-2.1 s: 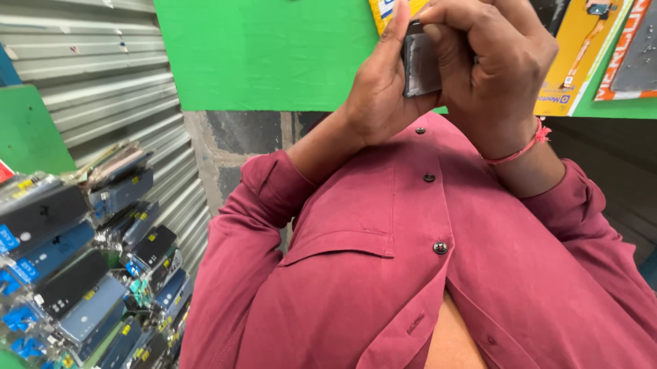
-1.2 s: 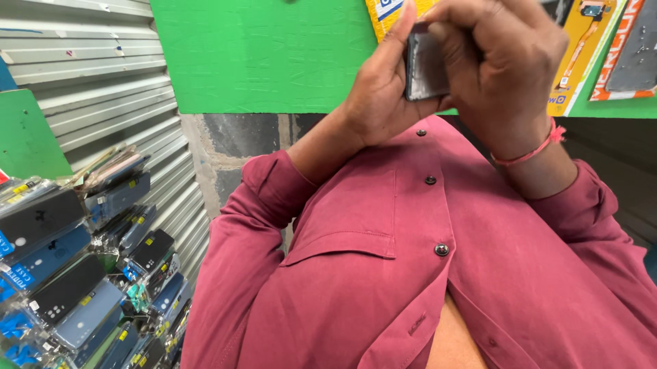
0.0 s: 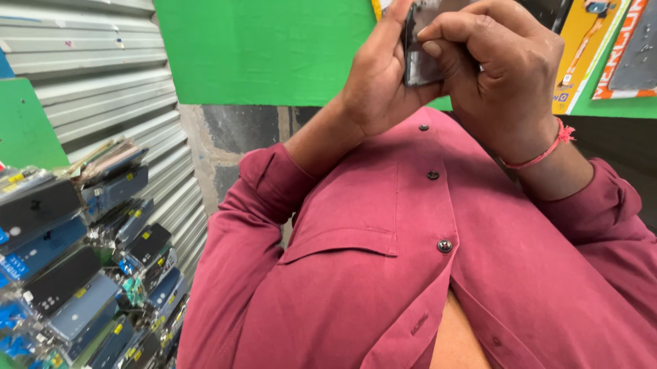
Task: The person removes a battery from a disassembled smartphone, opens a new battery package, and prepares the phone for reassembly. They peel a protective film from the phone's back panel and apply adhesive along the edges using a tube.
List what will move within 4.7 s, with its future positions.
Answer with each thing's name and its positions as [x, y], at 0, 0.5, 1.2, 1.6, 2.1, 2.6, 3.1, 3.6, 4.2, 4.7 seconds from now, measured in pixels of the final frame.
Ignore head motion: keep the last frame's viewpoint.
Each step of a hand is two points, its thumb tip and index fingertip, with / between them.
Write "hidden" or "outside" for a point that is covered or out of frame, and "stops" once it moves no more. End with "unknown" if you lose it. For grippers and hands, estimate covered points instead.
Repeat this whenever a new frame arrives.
grey and black smartphone frame: [436, 26] [456, 23] [428, 33] [417, 37] [424, 46] [451, 47] [418, 30] [430, 40] [424, 64] [422, 60]
small dark scraper blade: hidden hidden hidden hidden hidden hidden [458, 51] [494, 12] outside [431, 1]
left hand: [392, 2]/[454, 14] [390, 3]/[446, 17] [397, 11]/[452, 23] [391, 10]/[448, 26] [394, 3]/[449, 20] outside outside outside [390, 40]/[403, 2] [404, 51]/[390, 10]
right hand: [435, 51]/[434, 46] [429, 67]/[425, 62] [432, 91]/[414, 76] [423, 90]/[409, 75] [455, 87]/[435, 79] [533, 2]/[524, 12] [480, 53]/[469, 50] [500, 11]/[505, 2] [441, 9]/outside [437, 10]/outside

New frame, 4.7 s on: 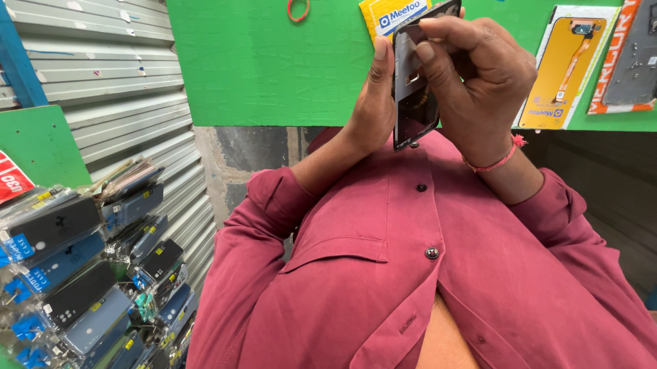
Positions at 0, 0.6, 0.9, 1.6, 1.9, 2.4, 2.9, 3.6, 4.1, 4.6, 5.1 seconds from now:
grey and black smartphone frame: [416, 82] [416, 81] [415, 82] [419, 85] [420, 80] [416, 68] [421, 77] [410, 70] [408, 57] stops
small dark scraper blade: [417, 34] [415, 33] [415, 34] [424, 27] [421, 25] [422, 21] [423, 17] [401, 57] [392, 66] stops
left hand: [399, 74]/[383, 40] [381, 55]/[408, 32] [372, 48]/[416, 38] [390, 37]/[445, 52] [391, 31]/[442, 33] [383, 21]/[424, 5] [387, 30]/[434, 37] [372, 22]/[425, 25] [364, 19]/[422, 28] [366, 21]/[420, 29] [366, 19]/[419, 39]
right hand: [422, 41]/[432, 27] [424, 42]/[430, 30] [421, 38]/[431, 34] [443, 34]/[440, 25] [443, 29]/[442, 23] [432, 43]/[430, 38] [442, 29]/[442, 21] [412, 55]/[418, 49] [411, 70]/[411, 62] stops

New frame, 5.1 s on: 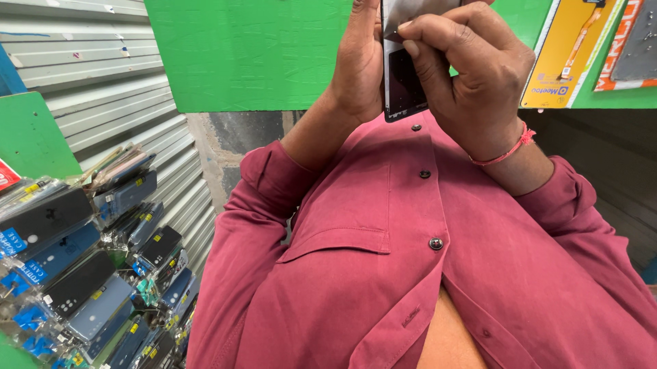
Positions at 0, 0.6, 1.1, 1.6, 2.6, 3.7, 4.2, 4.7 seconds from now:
grey and black smartphone frame: [409, 29] [404, 23] [400, 35] [399, 38] stops
left hand: outside/[422, 9] outside/[420, 2] outside outside/[394, 15] outside/[409, 3] outside/[386, 6] outside/[396, 13] outside/[401, 16]
right hand: [415, 43]/[415, 36] [402, 71]/[397, 67] [397, 88]/[387, 85] [397, 84]/[387, 89] [435, 83]/[430, 76] [423, 87]/[410, 87] [416, 88]/[405, 88] [416, 86]/[404, 87]

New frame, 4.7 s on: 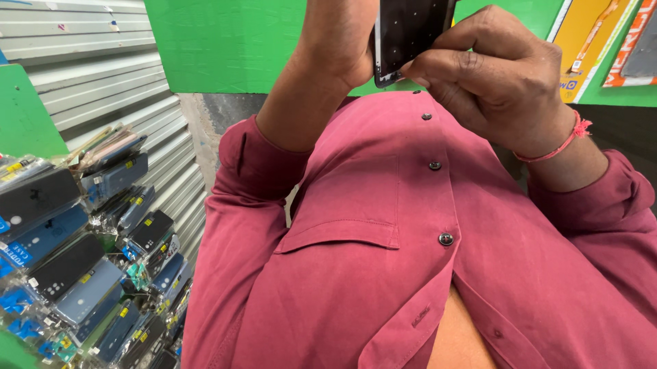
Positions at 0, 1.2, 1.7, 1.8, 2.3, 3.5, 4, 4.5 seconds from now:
grey and black smartphone frame: [412, 24] hidden outside outside outside outside outside outside
small dark scraper blade: hidden [461, 13] outside stops
right hand: [427, 72]/[415, 71] [468, 23]/[474, 9] outside outside [501, 72]/[498, 49] unknown

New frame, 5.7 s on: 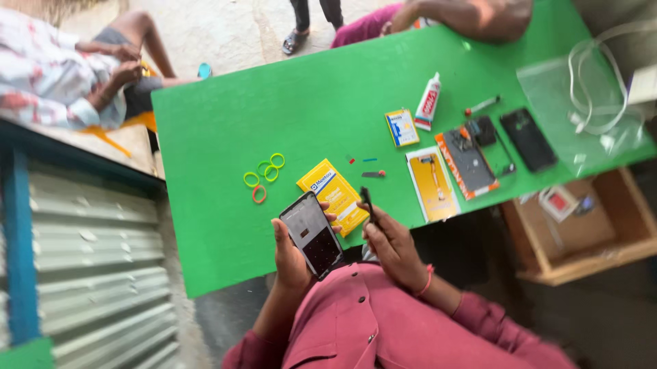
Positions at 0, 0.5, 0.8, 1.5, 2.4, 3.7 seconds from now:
grey and black smartphone frame: [311, 235] [308, 230] [311, 227] [309, 229] [294, 221] [294, 219]
small black cleaning brush: [368, 205] [341, 189] [325, 188] [300, 211] [308, 194] [289, 239]
left hand: [269, 223]/[314, 202] [264, 226]/[308, 196] [272, 222]/[305, 187] [276, 227]/[304, 192] [253, 228]/[295, 202] [239, 229]/[285, 202]
right hand: [370, 228]/[360, 204] [350, 214]/[344, 185] [339, 212]/[328, 191] [323, 227]/[309, 211] [334, 217]/[322, 204] [318, 250]/[296, 238]

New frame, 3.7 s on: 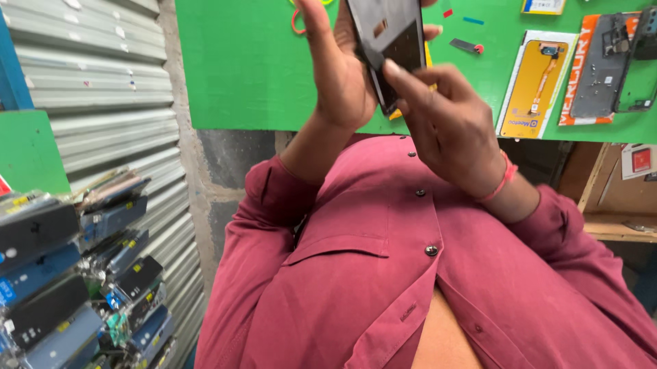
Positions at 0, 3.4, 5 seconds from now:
grey and black smartphone frame: [390, 36] [408, 83] [397, 91]
white and red T-7000 glue tube: hidden outside [456, 34]
left hand: [301, 11]/outside [368, 61]/[422, 33] [405, 58]/[433, 76]
right hand: [406, 99]/[394, 66] outside outside

